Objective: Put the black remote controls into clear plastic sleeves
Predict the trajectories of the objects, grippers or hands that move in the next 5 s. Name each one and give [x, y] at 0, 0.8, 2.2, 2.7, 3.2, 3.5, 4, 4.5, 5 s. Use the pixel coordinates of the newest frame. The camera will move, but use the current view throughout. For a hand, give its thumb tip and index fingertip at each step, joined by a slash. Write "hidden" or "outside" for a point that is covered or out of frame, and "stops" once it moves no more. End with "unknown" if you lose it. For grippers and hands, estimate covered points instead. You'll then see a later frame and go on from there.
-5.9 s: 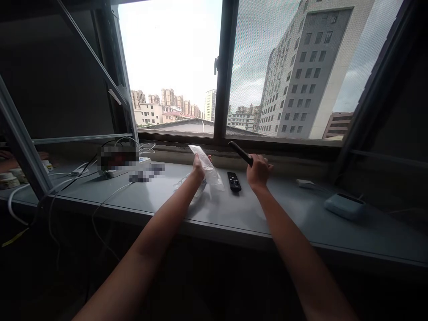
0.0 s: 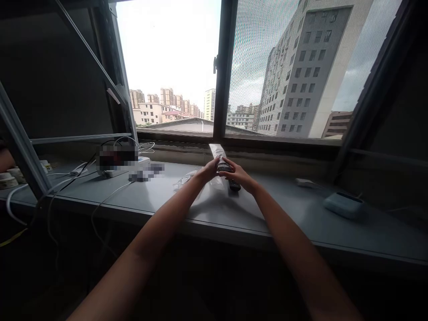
slim black remote control: [221, 164] [216, 164] [209, 167] [193, 170] [181, 172] [183, 171] [180, 175] stops
clear plastic sleeve: [219, 159] [215, 161] [209, 165] [193, 168] [181, 171] [182, 171] [177, 175] stops
clear plastic sleeve: [217, 184] [217, 184] [217, 184] [217, 184] [218, 177] [221, 175] [232, 163] stops
right hand: [218, 174]/[220, 156] [218, 175]/[217, 161] [219, 179]/[207, 174] [214, 196]/[211, 183] [220, 188]/[218, 189] [222, 179]/[220, 180] [236, 166]/[237, 165] [232, 169]/[234, 170] [237, 171]/[239, 165]

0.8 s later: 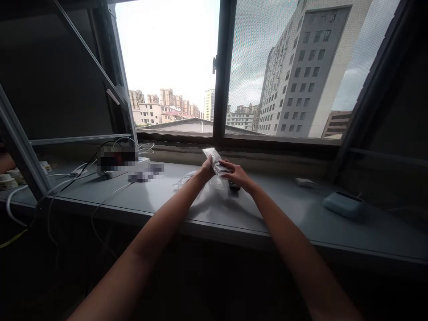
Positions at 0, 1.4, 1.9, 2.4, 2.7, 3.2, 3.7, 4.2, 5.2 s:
slim black remote control: [216, 164] [208, 167] [193, 170] [181, 172] [183, 172] [180, 176] stops
clear plastic sleeve: [215, 161] [209, 165] [193, 169] [181, 171] [182, 172] [177, 176] stops
clear plastic sleeve: [217, 185] [217, 185] [217, 185] [218, 177] [221, 175] [232, 164] [228, 167] [230, 166] [221, 163]
left hand: [211, 152]/[224, 156] [204, 160]/[208, 161] unknown
right hand: [218, 175]/[217, 161] [219, 179]/[207, 174] [214, 196]/[211, 184] [220, 188]/[218, 189] [222, 180]/[220, 180] [236, 166]/[237, 165] [232, 169]/[234, 170] [237, 171]/[239, 165] [230, 171]/[223, 159]

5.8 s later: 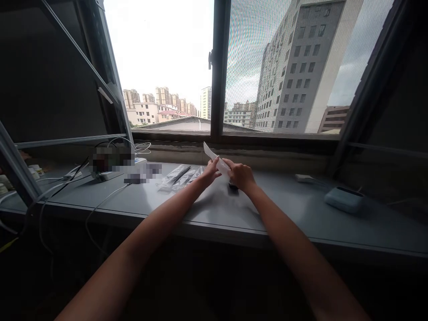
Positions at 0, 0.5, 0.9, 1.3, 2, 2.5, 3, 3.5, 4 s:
black remote control with white markings: [233, 185] [233, 185] [233, 185] [233, 185] [231, 177] [234, 168] [242, 154] stops
clear plastic sleeve: [217, 160] [211, 157] [208, 159] [205, 160] [201, 159] [199, 156] [198, 155] stops
left hand: [221, 155]/[219, 159] [212, 152]/[212, 156] [205, 148]/[209, 154] [203, 150]/[208, 154] [195, 149]/[206, 153] [193, 150]/[205, 153] [192, 150]/[202, 151] stops
right hand: [229, 169]/[224, 158] [229, 172]/[220, 160] [226, 174]/[217, 162] [222, 177]/[215, 162] [234, 183]/[234, 179] [237, 166]/[229, 170] [243, 154]/[243, 154] [237, 163]/[241, 155] [237, 159]/[241, 156]

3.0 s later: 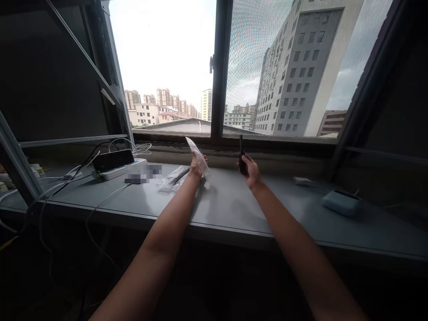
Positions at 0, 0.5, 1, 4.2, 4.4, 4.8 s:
black remote control with white markings: [241, 156] [240, 156] [239, 155] [221, 173] [215, 172] [213, 170]
left hand: [193, 151]/[202, 153] [191, 151]/[200, 154] [190, 152]/[201, 153] [198, 154]/[212, 155] stops
right hand: [242, 156]/[242, 156] [237, 165]/[241, 157] [236, 161]/[241, 158] [220, 177]/[224, 166] [218, 189]/[212, 167] [217, 184]/[216, 164]

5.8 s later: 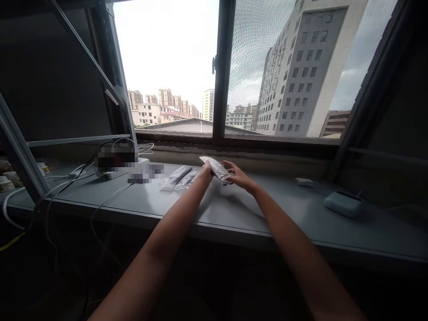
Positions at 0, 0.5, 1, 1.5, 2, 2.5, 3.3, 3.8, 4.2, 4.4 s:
black remote control with white markings: [217, 169] [217, 172] [219, 170] [219, 180] [214, 180] stops
clear plastic sleeve: [215, 168] [217, 170] [219, 169] [219, 179] [215, 179] [213, 176] stops
left hand: [208, 160]/[218, 160] [207, 160]/[215, 160] [215, 161]/[221, 160] [211, 165]/[214, 164] [212, 166]/[212, 163] [228, 186]/[228, 177] [240, 187]/[238, 190] stops
right hand: [221, 179]/[222, 161] [221, 179]/[219, 171] [220, 177]/[219, 167] [221, 189]/[216, 172] [222, 197]/[212, 186] [220, 186]/[213, 190] [241, 185]/[243, 185] stops

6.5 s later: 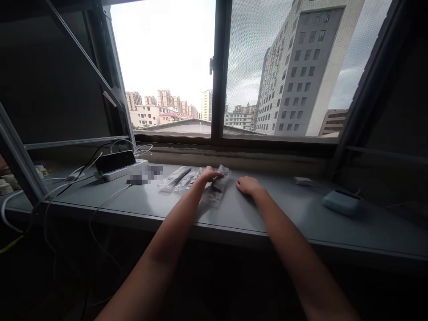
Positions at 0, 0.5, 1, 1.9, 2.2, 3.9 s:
black remote control with white markings: hidden [212, 169] [212, 168] [216, 164] [216, 164] [200, 166]
clear plastic sleeve: hidden [215, 168] [213, 167] [216, 163] [216, 163] [200, 165]
right hand: [238, 184]/[238, 187] [237, 164]/[233, 163] [230, 166]/[228, 165] [233, 168]/[227, 168] [231, 168]/[227, 169] [220, 175]/[212, 174]

